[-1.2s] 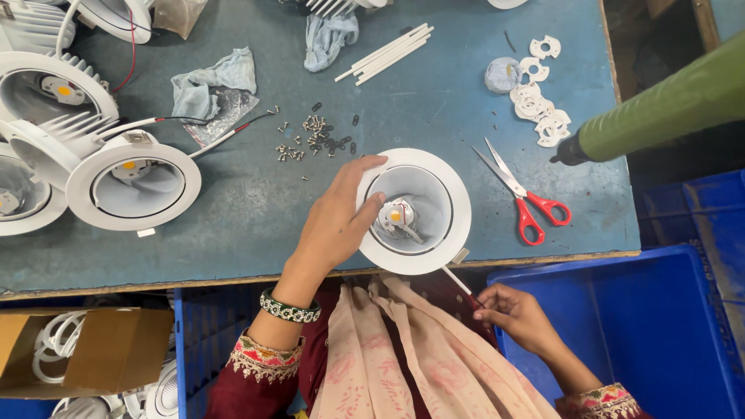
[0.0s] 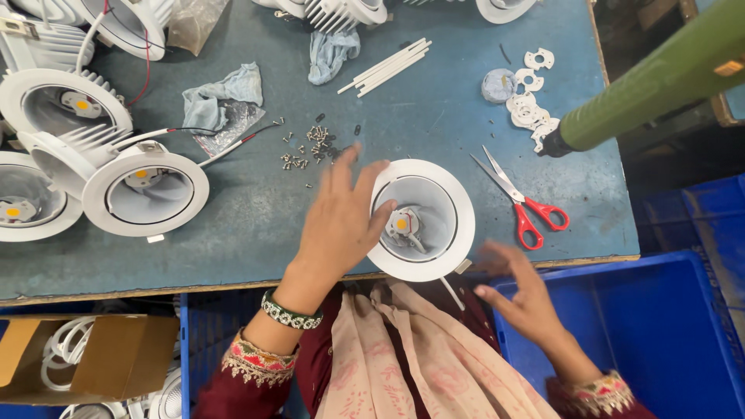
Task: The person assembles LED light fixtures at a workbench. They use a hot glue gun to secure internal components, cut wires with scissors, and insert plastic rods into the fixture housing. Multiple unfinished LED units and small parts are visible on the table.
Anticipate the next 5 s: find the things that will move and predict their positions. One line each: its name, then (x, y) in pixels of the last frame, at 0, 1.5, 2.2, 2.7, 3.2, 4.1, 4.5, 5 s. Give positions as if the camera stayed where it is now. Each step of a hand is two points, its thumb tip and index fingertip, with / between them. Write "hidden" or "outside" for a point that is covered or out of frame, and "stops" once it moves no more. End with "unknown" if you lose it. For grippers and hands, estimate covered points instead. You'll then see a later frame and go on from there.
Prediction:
round white LED downlight fixture: (414, 220) (420, 213) (421, 213) (418, 216) (416, 215) (428, 210) stops
left hand: (389, 203)/(386, 166) (422, 209)/(423, 201) (412, 214)/(409, 213) (406, 229)/(401, 228) (406, 229)/(400, 226) (432, 280)/(457, 197) (415, 266)/(462, 205) (434, 275)/(424, 214)
right hand: (473, 296)/(486, 249) (444, 252)/(459, 220) (445, 252)/(459, 223) (441, 250)/(455, 224) (442, 248)/(453, 225) (447, 245)/(459, 223) stops

